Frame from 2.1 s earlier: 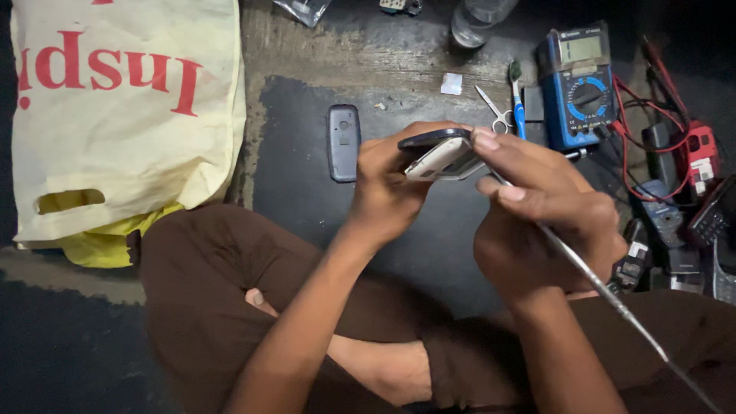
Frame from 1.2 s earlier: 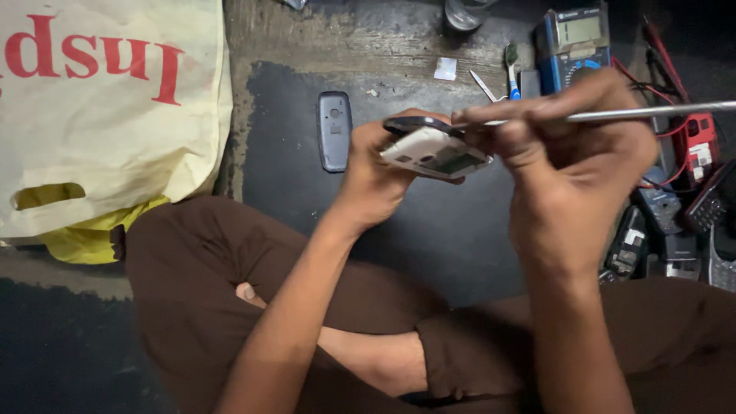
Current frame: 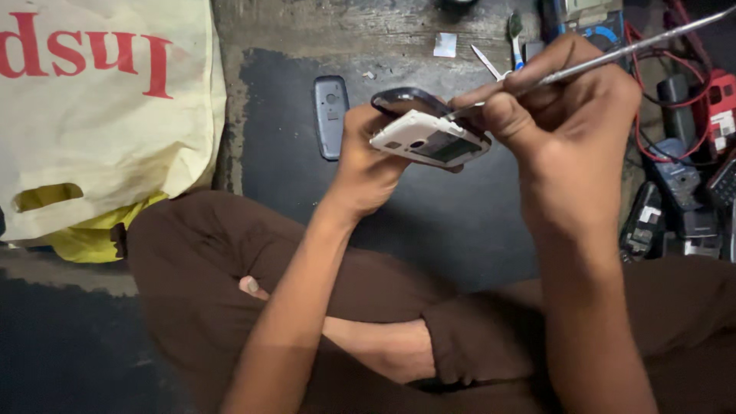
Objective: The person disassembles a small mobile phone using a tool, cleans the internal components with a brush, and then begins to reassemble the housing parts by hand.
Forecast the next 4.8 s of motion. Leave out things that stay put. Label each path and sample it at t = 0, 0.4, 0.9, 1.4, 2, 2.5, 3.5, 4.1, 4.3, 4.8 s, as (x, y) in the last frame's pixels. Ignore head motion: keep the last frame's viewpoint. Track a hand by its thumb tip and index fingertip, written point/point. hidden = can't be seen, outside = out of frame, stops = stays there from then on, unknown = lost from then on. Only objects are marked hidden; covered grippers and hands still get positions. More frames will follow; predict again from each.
thin metal pry tool: hidden hidden (618, 84) (547, 73) (395, 87) (401, 102) (457, 106) (484, 116) (475, 122) (463, 122)
black phone front housing: (414, 102) (394, 80) (404, 87) (407, 74) (388, 55) (392, 52) (359, 60) (279, 93) (285, 106) (271, 79)
white phone inner frame: (430, 139) (408, 118) (416, 127) (379, 151) (376, 127) (385, 122) (412, 103) (433, 96) (425, 100) (426, 119)
green circuit board with screen: (445, 146) (427, 126) (434, 134) (383, 149) (379, 124) (388, 119) (414, 97) (436, 92) (427, 97) (428, 117)
left hand: (436, 142)/(439, 123) (415, 136)/(413, 104) (416, 131)/(422, 115) (391, 115)/(384, 92) (399, 87)/(389, 82) (389, 80)/(396, 71) (364, 67)/(375, 68) (271, 84)/(259, 66) (275, 97)/(263, 88) (288, 70)/(273, 45)
right hand: (488, 88)/(522, 79) (494, 83)/(519, 100) (483, 90)/(514, 93) (474, 66)/(495, 57) (401, 138)/(416, 101) (403, 150)/(415, 110) (442, 105)/(429, 95) (460, 106)/(457, 93) (450, 110)/(446, 102) (458, 115)/(466, 119)

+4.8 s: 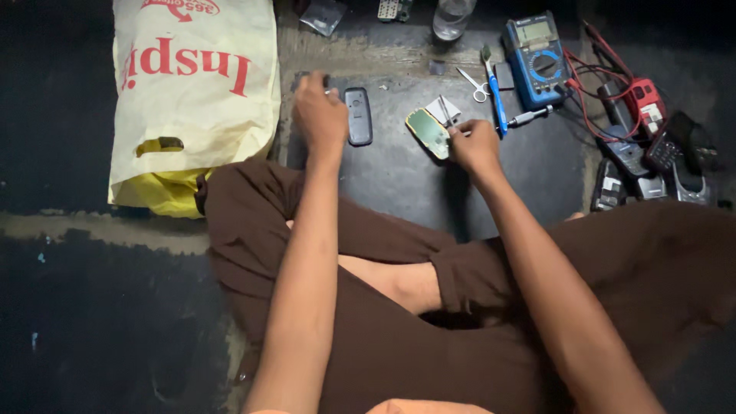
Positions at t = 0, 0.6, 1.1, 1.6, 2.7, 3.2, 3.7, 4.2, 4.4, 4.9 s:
thin metal pry tool: (450, 117) (482, 107) (461, 81) stops
black phone front housing: (327, 87) (332, 128) stops
white phone inner frame: (428, 135) (426, 145) (426, 144) (427, 144) (421, 132) (419, 122) (421, 115) (431, 103) stops
green circuit board with screen: (429, 133) (426, 144) (425, 142) (428, 144) (422, 147) (420, 132) (420, 125) (427, 100) stops
left hand: (333, 93)/(325, 78) (424, 156)/(407, 130) (427, 161)/(405, 122) (428, 163)/(408, 119) (423, 125)/(430, 128) (409, 106)/(423, 112) (407, 98)/(432, 111) (441, 115)/(425, 74) (442, 116)/(421, 74) (439, 115)/(418, 77)
right hand: (451, 129)/(457, 134) (473, 113)/(479, 112) (448, 120)/(465, 112) (445, 128)/(459, 118) (430, 118)/(420, 117) (430, 114)/(430, 101) (435, 109)/(437, 92) (455, 81)/(445, 77) (452, 84)/(442, 80) (453, 90)/(442, 81)

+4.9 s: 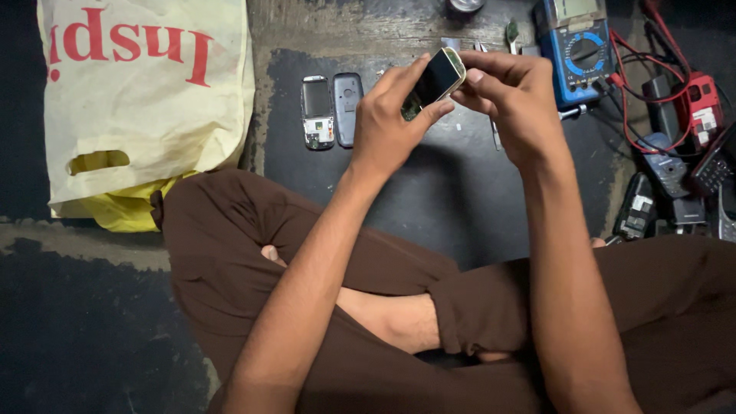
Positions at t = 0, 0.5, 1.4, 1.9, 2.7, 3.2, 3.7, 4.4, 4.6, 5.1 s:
white phone inner frame: (440, 89) (442, 92) (445, 112) (463, 91) (358, 16) (331, 21) stops
green circuit board with screen: (434, 83) (434, 86) (418, 104) (395, 92) (457, 124) (442, 144) (438, 111) (409, 82) (411, 82) (419, 123)
left hand: (451, 108)/(426, 54) (453, 111)/(429, 57) (413, 80)/(433, 88) (373, 62)/(410, 71) (454, 116)/(450, 116) (452, 118)/(458, 119) (433, 105)/(434, 82) (397, 104)/(395, 87) (403, 100)/(402, 82) (398, 117)/(398, 111)
right hand: (472, 74)/(459, 59) (471, 79)/(460, 54) (486, 76)/(467, 71) (512, 69)/(493, 62) outside outside outside (535, 59)/(548, 50) (547, 60)/(565, 52) (550, 49)/(564, 44)

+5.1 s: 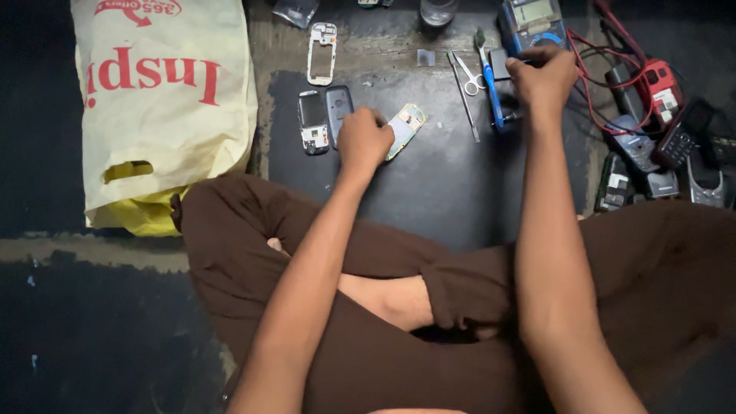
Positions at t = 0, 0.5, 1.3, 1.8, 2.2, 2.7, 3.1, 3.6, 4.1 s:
blue and white toothbrush: (489, 78) (489, 78) (495, 64) (482, 67) (463, 79) (465, 69) (464, 74) (467, 68) (430, 116)
left hand: (383, 127)/(384, 123) (396, 133)/(383, 125) (395, 131)/(389, 101) (399, 132)/(387, 102) (402, 128)/(389, 97) (403, 131)/(399, 102) (405, 132)/(400, 100) (405, 144)/(392, 102) (406, 139)/(390, 122)
right hand: (512, 61)/(524, 56) (611, 27)/(616, 21) (498, 79)/(508, 62) (473, 69)/(485, 51) (462, 102)/(478, 88) (477, 86)/(480, 78) (471, 88)/(489, 86) (482, 82)/(487, 80) (451, 128)/(449, 124)

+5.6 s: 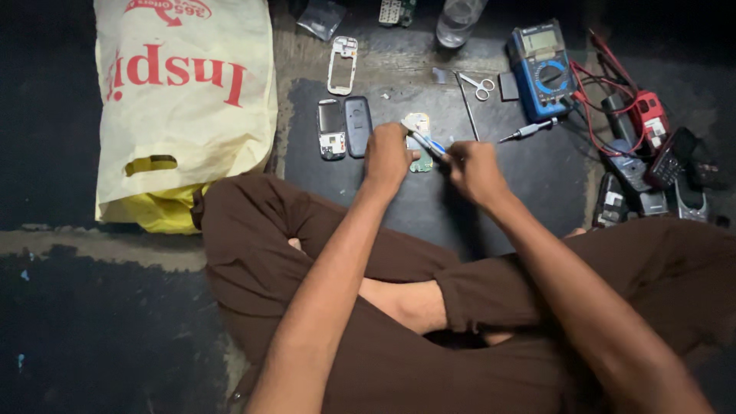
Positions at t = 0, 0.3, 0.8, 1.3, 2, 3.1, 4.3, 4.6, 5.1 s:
blue and white toothbrush: (435, 147) (450, 143) (457, 139) (451, 148) (451, 152) (450, 154) (457, 169) (456, 168) (450, 172)
left hand: (418, 154)/(407, 139) (417, 154)/(408, 139) (419, 153)/(404, 143) (420, 153)/(407, 139) (414, 170)/(413, 125) (401, 169)/(414, 122) (403, 160)/(412, 123) (402, 163)/(410, 123) (414, 161)/(417, 122)
right hand: (452, 153)/(453, 151) (460, 153)/(460, 150) (469, 156)/(469, 153) (467, 162)/(468, 159) (465, 162)/(466, 158) (467, 169)/(465, 162) (477, 174)/(476, 167) (481, 174)/(478, 167) (474, 175)/(473, 170)

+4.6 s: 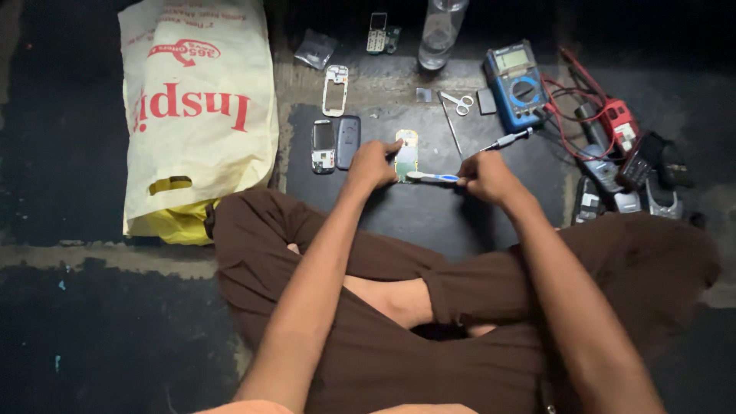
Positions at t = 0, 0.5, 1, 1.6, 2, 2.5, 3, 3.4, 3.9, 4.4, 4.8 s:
blue and white toothbrush: (443, 178) (438, 182) (430, 183) (425, 171) (430, 164) (431, 160) (432, 158) (438, 150) (429, 157) (422, 164) (422, 165)
left hand: (393, 175)/(399, 140) (403, 173)/(404, 139) (402, 176)/(403, 140) (396, 178)/(397, 136) (397, 179)/(396, 136) (398, 183)/(399, 141) (403, 188)/(401, 142) stops
right hand: (465, 183)/(462, 177) (459, 184)/(458, 179) (455, 186)/(452, 178) (451, 173)/(447, 166) (451, 170)/(449, 163) (444, 171)/(444, 166) (454, 172)/(449, 163) (460, 165)/(455, 158) (451, 170)/(447, 162) (443, 175)/(438, 167) (438, 173)/(436, 166)

